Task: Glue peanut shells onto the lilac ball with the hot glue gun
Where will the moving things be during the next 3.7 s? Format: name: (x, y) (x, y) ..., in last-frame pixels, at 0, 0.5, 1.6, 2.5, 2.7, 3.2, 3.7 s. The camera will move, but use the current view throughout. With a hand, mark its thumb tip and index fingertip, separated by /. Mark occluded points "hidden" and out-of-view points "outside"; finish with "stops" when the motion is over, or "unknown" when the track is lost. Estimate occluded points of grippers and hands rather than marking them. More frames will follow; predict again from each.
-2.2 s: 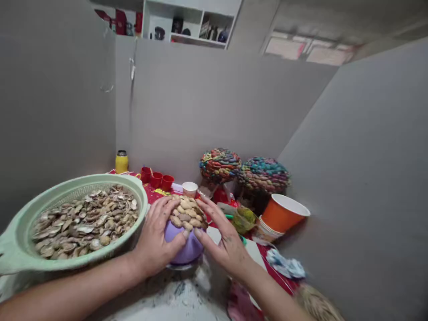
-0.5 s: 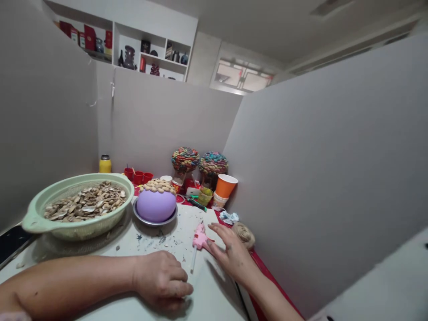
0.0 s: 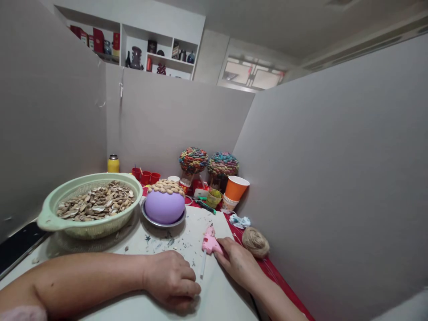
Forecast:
pink hot glue gun: (211, 242) (267, 214) (233, 220) (232, 225) stops
left hand: (194, 307)/(195, 296) (195, 311)/(193, 297) (194, 280)/(197, 273) (191, 270)/(181, 267) (185, 252)/(187, 249) (170, 226)/(166, 231) (162, 231)/(164, 231)
right hand: (216, 250)/(216, 250) (256, 221)/(249, 221) (218, 221)/(220, 231) (217, 224)/(217, 234) unknown

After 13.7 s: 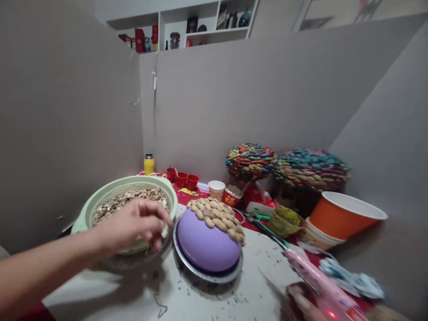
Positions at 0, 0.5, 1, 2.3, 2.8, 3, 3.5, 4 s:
pink hot glue gun: hidden (338, 303) (357, 312) outside (329, 308) (328, 297) (326, 283) (276, 237)
peanut shell: (165, 232) (226, 290) outside outside outside (290, 318) (192, 232) (195, 243)

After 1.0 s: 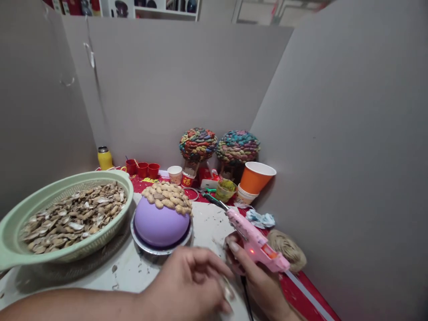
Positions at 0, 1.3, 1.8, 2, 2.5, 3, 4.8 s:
pink hot glue gun: (254, 241) (238, 260) (239, 245) (239, 238) (240, 228) (212, 205) (237, 226)
peanut shell: (227, 292) (214, 268) (214, 270) (208, 263) (140, 220) (146, 229) hidden
left hand: (220, 297)/(223, 287) (220, 270)/(213, 265) (217, 272)/(206, 266) (204, 264)/(201, 258) (136, 220)/(137, 221) (140, 226)/(142, 230) (135, 227)/(138, 229)
right hand: (229, 244)/(226, 247) (215, 262)/(220, 273) unknown

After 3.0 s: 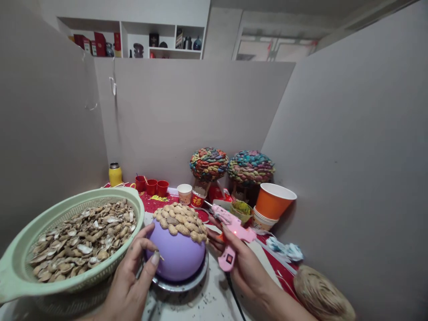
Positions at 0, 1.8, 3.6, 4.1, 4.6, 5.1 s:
pink hot glue gun: (231, 232) (265, 261) (248, 245) (238, 236) stops
left hand: (154, 252)/(156, 257) (149, 253)/(151, 256) (153, 254)/(153, 257) (143, 275)/(144, 254) (152, 252)/(151, 261) (133, 264)/(140, 258)
right hand: (221, 226)/(213, 219) (238, 266)/(227, 256) (232, 248)/(221, 238) (227, 234)/(217, 226) (224, 235)/(216, 230) unknown

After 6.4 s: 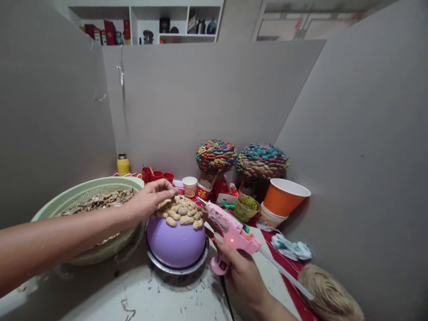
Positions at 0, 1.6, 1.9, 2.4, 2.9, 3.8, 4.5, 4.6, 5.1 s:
peanut shell: hidden (173, 218) (174, 221) (174, 225) (178, 228) (187, 231) (186, 232) (185, 233) (185, 225)
left hand: (179, 191)/(173, 194) (177, 214)/(172, 222) (169, 219)/(174, 220) (170, 226)/(174, 223) (171, 229)/(177, 223) (184, 236)/(189, 233) (179, 234)/(187, 233) (174, 235)/(182, 234) (179, 226)/(184, 224)

